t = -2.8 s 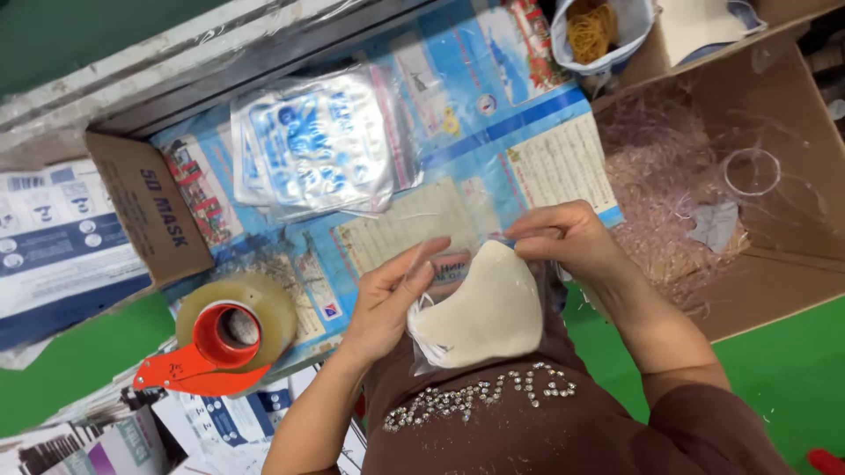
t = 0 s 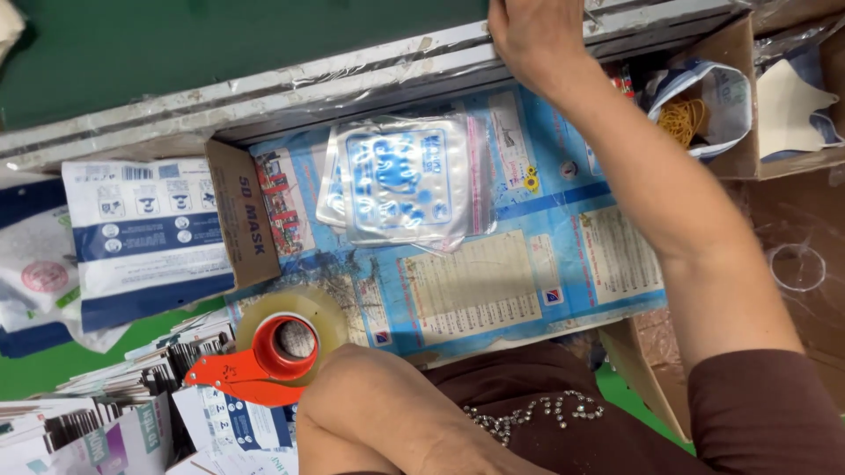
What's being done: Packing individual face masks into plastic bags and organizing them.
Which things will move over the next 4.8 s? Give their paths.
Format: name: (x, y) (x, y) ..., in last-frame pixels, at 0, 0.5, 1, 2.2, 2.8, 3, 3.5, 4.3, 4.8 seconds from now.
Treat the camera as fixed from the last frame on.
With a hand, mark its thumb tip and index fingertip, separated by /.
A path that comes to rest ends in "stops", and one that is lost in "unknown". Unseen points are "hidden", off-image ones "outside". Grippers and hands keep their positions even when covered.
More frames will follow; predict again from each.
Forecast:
stack of cream face masks: hidden hidden hidden (507, 288) (508, 335) (516, 345) (536, 172) (503, 211) (520, 298)
clear printed plastic bag: (407, 178) (407, 178) (407, 178) (407, 178) (407, 178) (407, 178) (407, 178) (439, 278) (507, 314)

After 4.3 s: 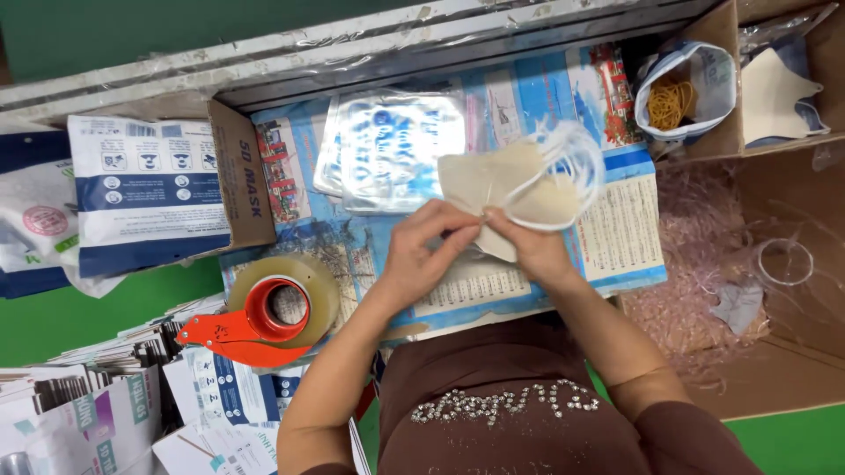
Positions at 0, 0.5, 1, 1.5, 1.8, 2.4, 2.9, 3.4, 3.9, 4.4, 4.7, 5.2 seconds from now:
stack of cream face masks: (508, 191) (520, 276) (490, 269) (504, 263) (508, 291) (515, 311) (501, 287) (525, 301) (520, 349) (526, 306) (342, 27) outside
clear printed plastic bag: (442, 231) (506, 282) (496, 276) (504, 250) (513, 273) (528, 289) (518, 265) (573, 274) (549, 323) (565, 290) (422, 30) hidden
left hand: (472, 233)/(474, 221) (521, 303)/(524, 267) (491, 272)/(494, 252) (490, 256)/(469, 247) (473, 247)/(478, 226) (492, 268)/(484, 214) (474, 265)/(473, 220) (499, 268)/(516, 246) (453, 300)/(467, 304) (463, 298)/(464, 289) (346, 142)/(310, 119) (546, 244)/(552, 235)
right hand: (499, 217)/(495, 194) (501, 297)/(492, 278) (518, 276)/(511, 261) (542, 217)/(548, 202) (577, 207)/(584, 199) (498, 230)/(500, 205) (741, 202)/(731, 215) (646, 272)/(647, 246) (562, 300)/(557, 293) (573, 258)/(575, 243) (576, 216)/(577, 202) (560, 205)/(559, 194)

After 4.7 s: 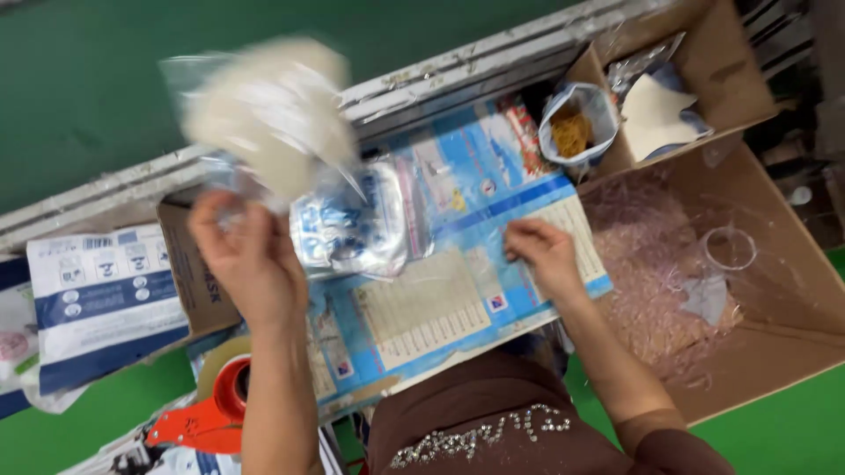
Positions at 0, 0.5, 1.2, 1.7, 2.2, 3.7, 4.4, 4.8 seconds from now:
stack of cream face masks: (271, 116) outside stops
clear printed plastic bag: (267, 125) outside stops
stack of cream face masks: hidden outside outside outside outside (435, 304) (454, 332) (404, 183)
clear printed plastic bag: (359, 218) (359, 218) (359, 218) (359, 218) (359, 218) (359, 218) (359, 218) (331, 206)
left hand: (273, 215)/(237, 201) (491, 269)/(495, 259) (484, 277)/(489, 266) (482, 279)/(489, 273) (482, 278)/(484, 264) (439, 311)/(429, 271) (440, 315)/(446, 294) (380, 201)/(375, 198)
right hand: (516, 238)/(515, 225) (499, 231)/(497, 221) (483, 225)/(485, 211) outside outside (444, 297)/(436, 261) (452, 316)/(432, 269) (413, 210)/(411, 188)

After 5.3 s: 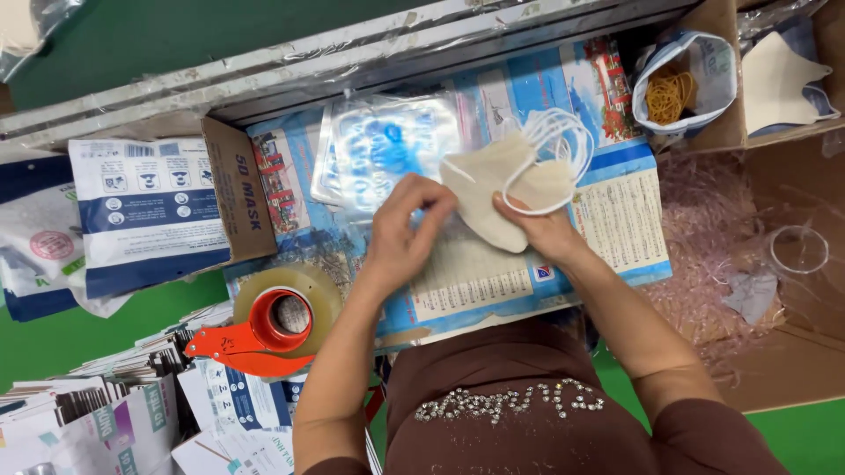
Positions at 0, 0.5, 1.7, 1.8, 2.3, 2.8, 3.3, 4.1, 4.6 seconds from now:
stack of cream face masks: (508, 187) (526, 265) (498, 273) (498, 284) (511, 293) (525, 302) (542, 318) (525, 309) (179, 9)
clear printed plastic bag: (403, 178) (475, 287) (494, 261) (497, 266) (506, 280) (520, 284) (540, 304) (519, 308) (179, 21)
left hand: (449, 203)/(446, 198) (492, 293)/(483, 260) (483, 259)/(480, 252) (489, 259)/(490, 239) (500, 274)/(490, 218) (489, 262)/(507, 248) (500, 275)/(523, 259) (457, 306)/(455, 302) (180, 79)/(130, 49)
right hand: (492, 203)/(493, 175) (502, 296)/(490, 280) (578, 220)/(591, 210) (532, 245)/(538, 232) (511, 228)/(508, 207) (785, 297)/(789, 295) (584, 295)/(574, 265) (565, 270)/(569, 259) (694, 231)/(703, 217)

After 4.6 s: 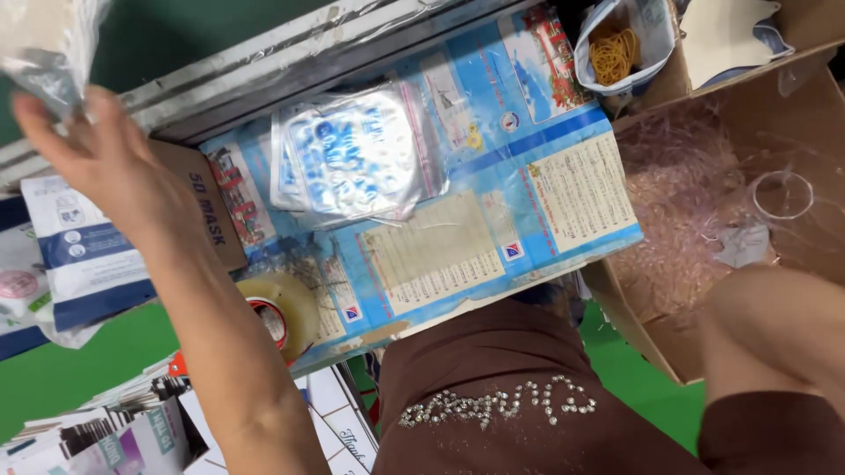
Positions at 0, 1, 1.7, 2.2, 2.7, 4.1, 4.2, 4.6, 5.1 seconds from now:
stack of cream face masks: (42, 33) (51, 49) (51, 49) hidden hidden hidden hidden hidden hidden
clear printed plastic bag: (46, 46) (62, 53) (62, 53) hidden hidden hidden hidden hidden hidden
stack of cream face masks: hidden hidden hidden outside (432, 221) (467, 297) (483, 205) (443, 129) (459, 185)
clear printed plastic bag: (359, 152) (359, 152) (359, 152) (359, 152) (359, 152) (359, 152) (359, 152) (323, 151) (352, 239)
left hand: (65, 112)/(1, 84) (222, 374)/(138, 326) (406, 296)/(402, 275) (418, 273)/(418, 254) (421, 242)/(411, 215) (446, 271)/(453, 254) (407, 218)/(404, 207) (377, 147)/(373, 144) (408, 242)/(405, 231)
right hand: (646, 207)/(653, 192) (551, 174)/(569, 138) unknown

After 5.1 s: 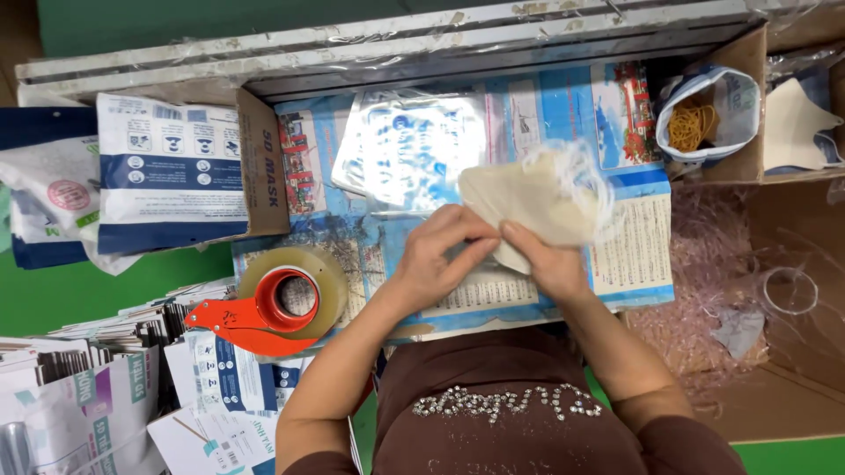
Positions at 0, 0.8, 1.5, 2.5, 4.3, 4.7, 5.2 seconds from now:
stack of cream face masks: (531, 205) (521, 264) (515, 299) (521, 297) hidden hidden outside
clear printed plastic bag: (442, 224) (510, 273) (515, 285) (527, 277) hidden outside outside
left hand: (489, 242)/(488, 231) (532, 296)/(532, 254) (513, 261)/(514, 223) (503, 252)/(517, 233) unknown
right hand: (514, 230)/(514, 205) (540, 298)/(526, 270) (535, 232)/(540, 216) (679, 307)/(682, 311) (534, 263)/(532, 251) (512, 50)/(535, 8) outside

